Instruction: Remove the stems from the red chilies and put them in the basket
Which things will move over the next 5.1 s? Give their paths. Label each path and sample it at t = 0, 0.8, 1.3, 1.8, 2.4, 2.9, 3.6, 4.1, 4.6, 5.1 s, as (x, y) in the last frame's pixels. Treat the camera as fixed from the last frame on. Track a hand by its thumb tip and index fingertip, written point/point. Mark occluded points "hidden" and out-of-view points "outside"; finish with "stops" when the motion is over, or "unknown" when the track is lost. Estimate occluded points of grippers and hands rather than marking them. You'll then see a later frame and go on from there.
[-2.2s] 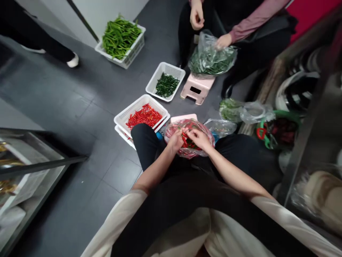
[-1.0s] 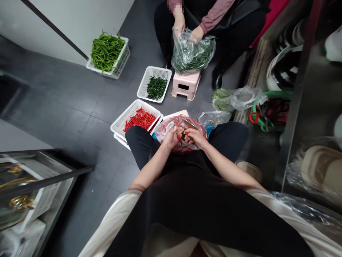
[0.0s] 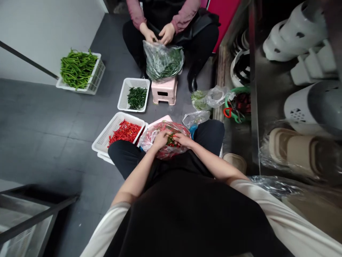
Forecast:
left hand: (168, 136)/(169, 136) (172, 145)/(173, 143) (155, 136)/(156, 130) (153, 144)/(155, 145) (153, 127)/(154, 133) (151, 132)/(151, 129) (163, 135)/(165, 131) (170, 139)/(172, 137) (166, 136)/(166, 134) (168, 140)/(170, 137)
right hand: (172, 138)/(172, 142) (174, 141)/(174, 142) (182, 132)/(184, 130) (184, 138)/(190, 143) (165, 131)/(165, 132) (169, 138)/(172, 138) (167, 134)/(173, 135) (168, 129)/(170, 132) (169, 135)/(171, 135) (166, 134)/(168, 136)

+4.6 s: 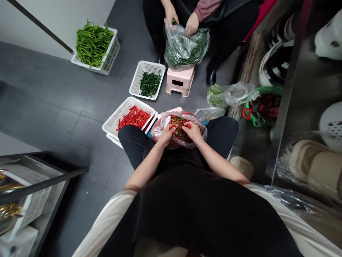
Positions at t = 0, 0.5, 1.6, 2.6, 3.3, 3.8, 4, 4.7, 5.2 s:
left hand: (177, 128)/(178, 126) (180, 132)/(182, 129) (178, 129)/(176, 129) (171, 128)/(171, 125) (185, 131)/(183, 128) (182, 131)/(180, 133) (180, 135)/(178, 136) (180, 134)/(180, 134) (172, 121)/(177, 117)
right hand: (181, 127)/(183, 127) (179, 126)/(180, 128) (182, 126)/(181, 124) (184, 122)/(187, 120) (180, 123)/(186, 128) (181, 126)/(183, 129) (181, 130)/(180, 131) (181, 127)/(187, 129) (175, 130)/(179, 133)

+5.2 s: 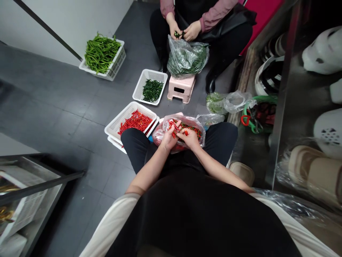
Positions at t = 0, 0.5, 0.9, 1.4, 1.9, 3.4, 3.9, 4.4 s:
handful of red chilies: (174, 129) (176, 127) (173, 134) (141, 126) hidden hidden hidden hidden
left hand: (174, 125)/(179, 121) (180, 125)/(179, 119) (175, 129)/(177, 128) (140, 120)/(140, 121) (124, 124)/(117, 120) unknown
right hand: (177, 134)/(181, 136) (177, 131)/(181, 136) (186, 125)/(180, 129) (181, 127)/(180, 128) (175, 134)/(169, 126) (183, 128)/(184, 127) stops

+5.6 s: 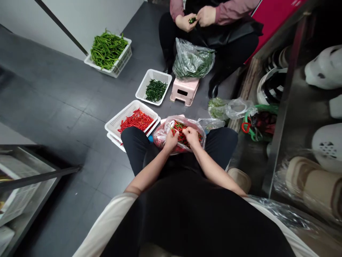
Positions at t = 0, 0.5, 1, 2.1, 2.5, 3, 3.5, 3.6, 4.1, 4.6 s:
handful of red chilies: (174, 132) (176, 134) (178, 137) (177, 135) (178, 131) (174, 131) (174, 133) (176, 131) (165, 125) (163, 131)
left hand: (181, 133)/(179, 133) (182, 137)/(181, 131) (182, 140)/(181, 136) (182, 138)/(179, 138) (181, 132)/(181, 130) (178, 132)/(177, 133) (181, 134)/(179, 135) (183, 130)/(180, 132) (172, 121)/(172, 124) (170, 128)/(169, 129)
right hand: (183, 131)/(184, 135) (178, 133)/(181, 136) (179, 131)/(183, 134) (179, 131)/(178, 131) (182, 124)/(184, 125) (186, 139)/(184, 136) (183, 136)/(185, 138) (181, 134)/(184, 138) (185, 137)/(183, 136) (175, 137)/(174, 134)

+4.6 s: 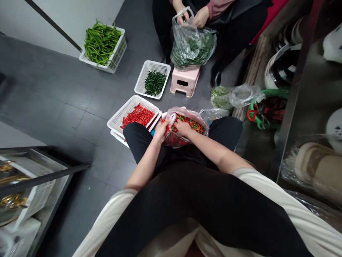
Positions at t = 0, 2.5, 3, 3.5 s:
handful of red chilies: (164, 124) (179, 127) (176, 126) hidden
left hand: (170, 120)/(169, 122) (182, 129)/(184, 133) (185, 125)/(184, 132) unknown

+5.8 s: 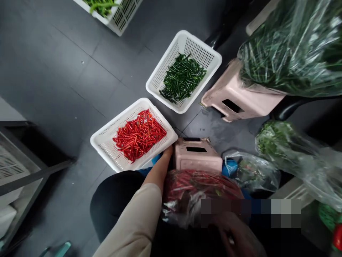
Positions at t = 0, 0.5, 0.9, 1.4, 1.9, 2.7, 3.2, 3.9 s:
plastic bag of red chilies: hidden (210, 211) (208, 223) (206, 214) stops

